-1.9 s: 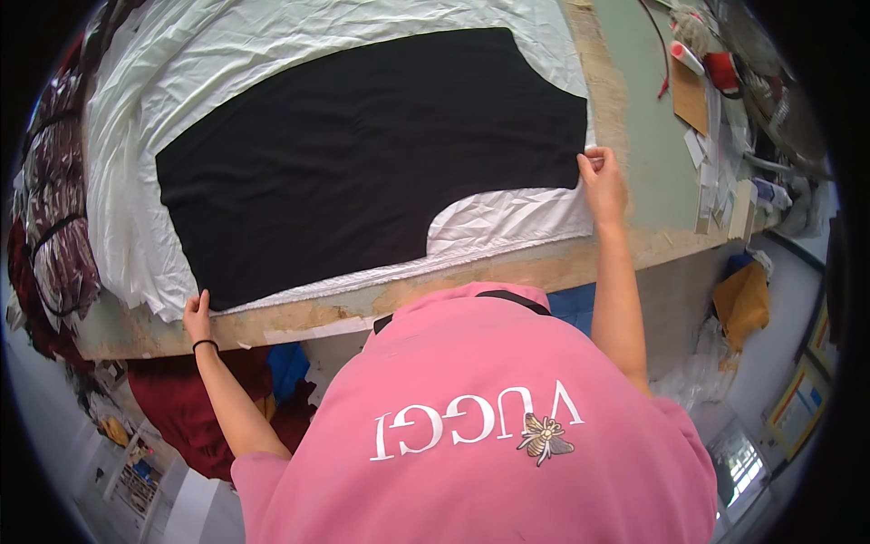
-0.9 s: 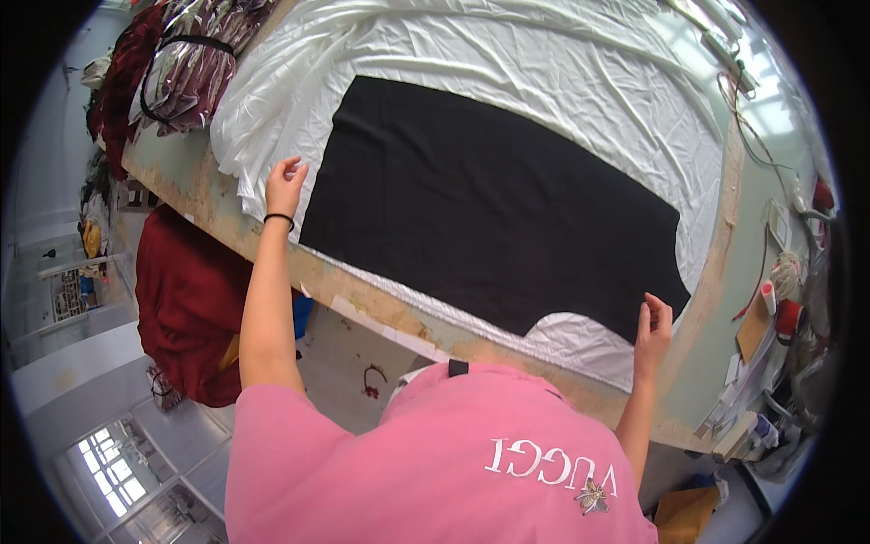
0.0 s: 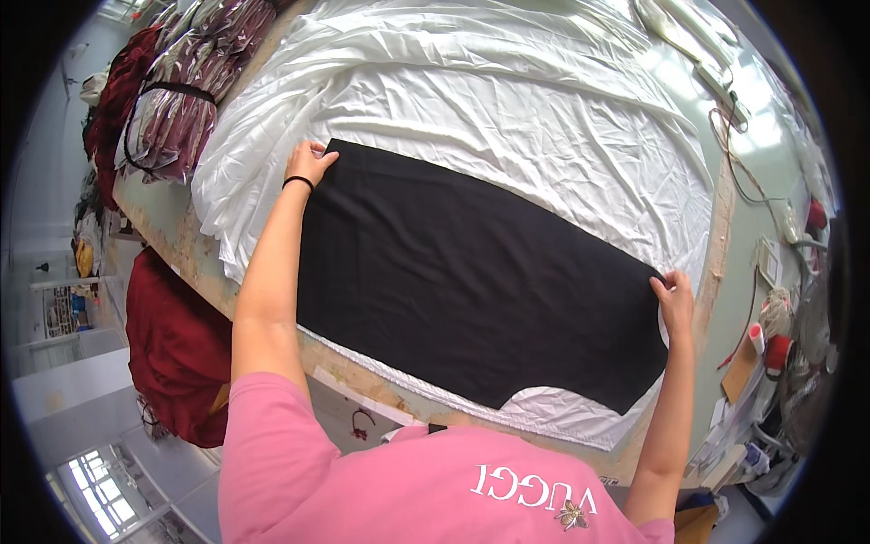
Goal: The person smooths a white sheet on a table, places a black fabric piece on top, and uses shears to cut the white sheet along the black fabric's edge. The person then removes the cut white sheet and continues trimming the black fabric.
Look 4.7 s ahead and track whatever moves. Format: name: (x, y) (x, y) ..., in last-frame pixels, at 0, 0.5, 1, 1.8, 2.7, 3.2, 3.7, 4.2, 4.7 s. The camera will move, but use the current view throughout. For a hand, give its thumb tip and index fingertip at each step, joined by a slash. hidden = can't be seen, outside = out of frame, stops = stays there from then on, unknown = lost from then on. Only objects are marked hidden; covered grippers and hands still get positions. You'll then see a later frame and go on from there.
black fabric piece: (473, 279) (478, 282) (478, 273) (492, 277) (481, 258) stops
left hand: (335, 154)/(318, 151) (332, 145)/(322, 145) (331, 132)/(321, 133) (359, 145)/(364, 131) (320, 269)/(313, 243) (295, 314)/(283, 293) (299, 308)/(284, 288) (350, 413)/(350, 406) (406, 478)/(412, 476)
right hand: (653, 281)/(665, 282) (655, 280)/(665, 283) (664, 268)/(672, 271) (620, 239)/(642, 221) (616, 401)/(637, 382) (554, 417)/(553, 396) (551, 415)/(547, 396) (508, 406)/(495, 395) (387, 458)/(363, 462)

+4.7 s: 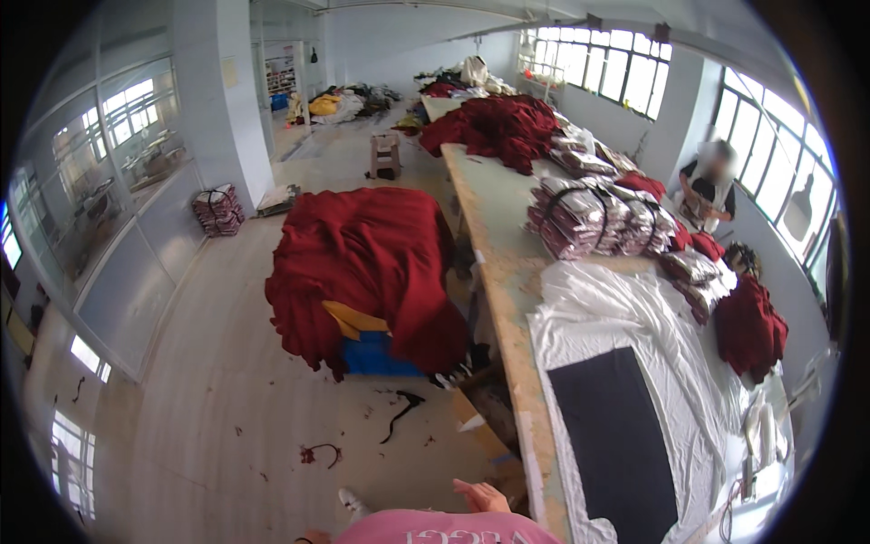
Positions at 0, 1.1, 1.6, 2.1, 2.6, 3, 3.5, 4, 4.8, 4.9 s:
left hand: (325, 522)/(326, 526) (227, 462)/(232, 465) (208, 400)/(210, 403) (226, 260)/(228, 265) (231, 323)/(232, 328) (238, 210)/(238, 214) (274, 203)/(271, 209) (296, 166)/(294, 170) (306, 144)/(305, 147) (307, 138)/(306, 141)
right hand: (468, 497)/(457, 481) (183, 205)/(173, 212) (184, 166)/(179, 170) (233, 141)/(229, 139) (242, 137)/(241, 137) (307, 189)/(311, 193) (321, 158)/(323, 161) (331, 167)/(332, 169) (348, 134)/(349, 136) (332, 118)/(331, 120)

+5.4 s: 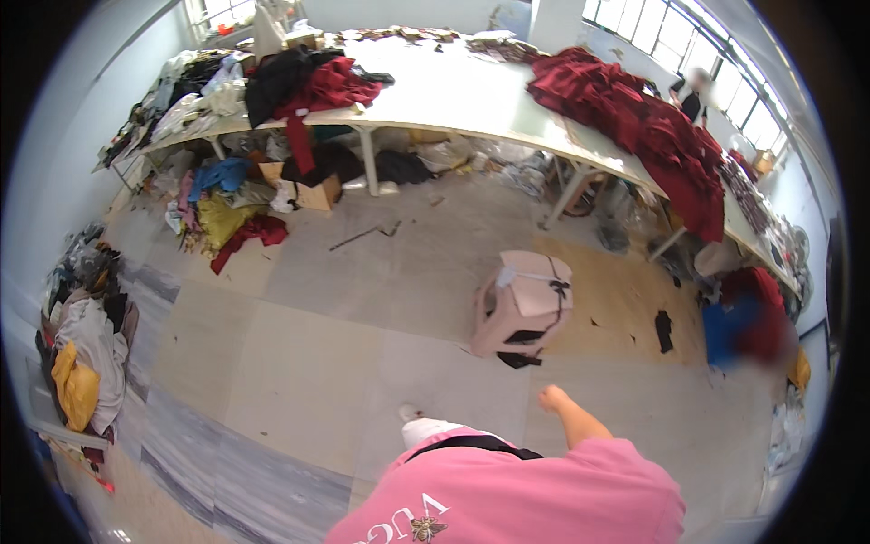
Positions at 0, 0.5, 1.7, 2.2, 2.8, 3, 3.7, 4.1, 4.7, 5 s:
black-handled shears: hidden hidden hidden hidden hidden hidden (162, 135) (166, 136) (147, 151) (137, 195)
left hand: (352, 465)/(359, 471) (272, 440)/(280, 446) (150, 434)/(155, 438) (115, 414)/(117, 417) (108, 278)/(111, 278) (117, 234)/(120, 234) (160, 139)/(161, 138) (165, 140)/(164, 140) (146, 150)/(150, 150) (133, 190)/(137, 192)
right hand: (538, 398)/(541, 404) (334, 326)/(341, 327) (182, 375)/(187, 375) (124, 369)/(128, 370) (153, 311)/(159, 314) (140, 255)/(145, 256) (144, 255)/(146, 260) (137, 247)/(137, 253) (135, 167)/(140, 165) (132, 203)/(135, 204)

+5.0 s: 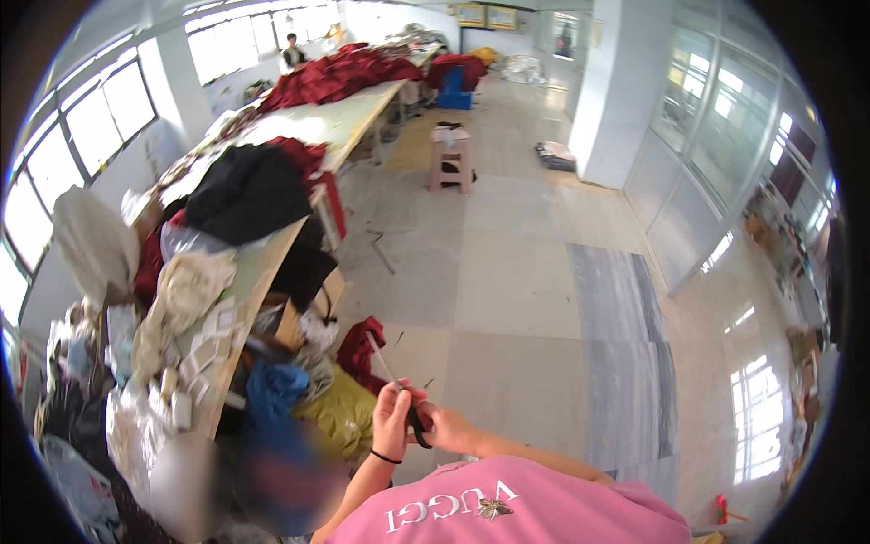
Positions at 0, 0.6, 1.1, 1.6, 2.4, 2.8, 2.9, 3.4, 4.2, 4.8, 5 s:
black-handled shears: (404, 397) (571, 232) (572, 179) (528, 126) (519, 90) (528, 90) (541, 95) (538, 81) (528, 72) (501, 56) (500, 56)
left hand: (402, 394)/(404, 384) (458, 297)/(460, 303) (573, 172)/(577, 180) (527, 122)/(531, 125) (517, 88)/(520, 91) (500, 92)/(502, 95) (510, 86)/(512, 90) (489, 110)/(487, 112) (514, 68)/(515, 70) (487, 68)/(487, 69) (482, 60)/(483, 61)
right hand: (412, 435)/(417, 417) (558, 253)/(557, 257) (565, 189)/(562, 197) (533, 132)/(533, 136) (520, 92)/(519, 96) (527, 91)/(526, 93) (537, 96)/(537, 99) (535, 82)/(535, 85) (527, 72)/(525, 76) (502, 56)/(502, 59) (500, 56)/(500, 59)

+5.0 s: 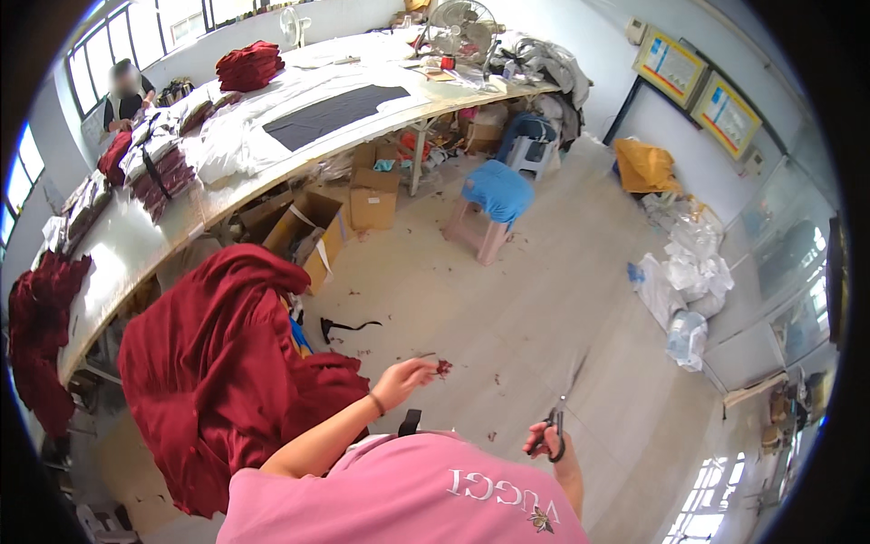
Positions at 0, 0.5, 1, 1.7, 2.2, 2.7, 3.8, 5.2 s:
black-handled shears: (560, 408) (528, 245) (458, 138) (432, 125) (430, 125) (430, 131) (428, 128) (419, 115)
left hand: (422, 371)/(432, 369) (433, 241)/(439, 240) (376, 166)/(378, 164) (395, 109)/(399, 102) (410, 125)/(416, 116) unknown
right hand: (547, 427)/(530, 431) (519, 257)/(515, 270) (457, 140)/(459, 157) (433, 123)/(437, 136) (428, 122)/(434, 133) (426, 131)/(434, 135) (424, 128)/(432, 132) (414, 114)/(423, 121)

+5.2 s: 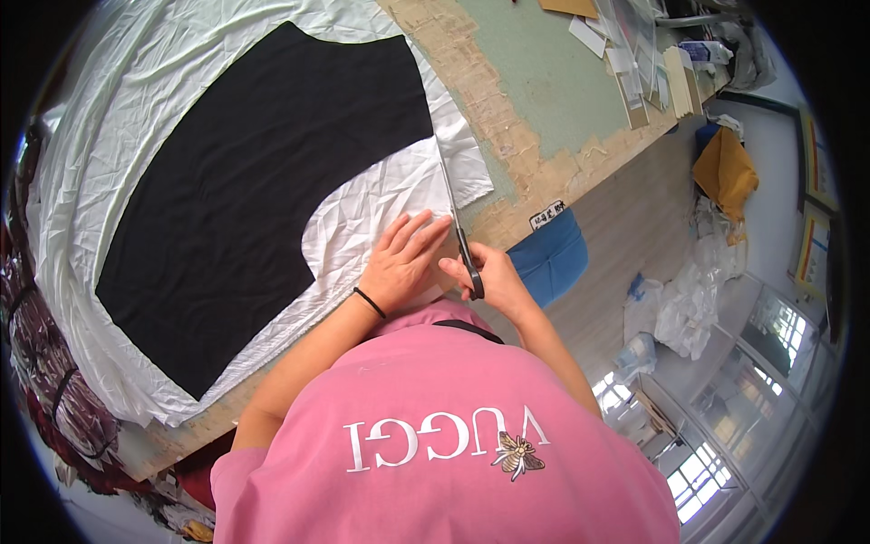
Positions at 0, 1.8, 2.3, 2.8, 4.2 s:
black-handled shears: (458, 228) (456, 190) (449, 173) (445, 160) (443, 128)
right hand: (441, 263)/(460, 274) (439, 222)/(456, 228) (433, 208)/(451, 220) (429, 194)/(444, 211) (429, 162)/(446, 173)

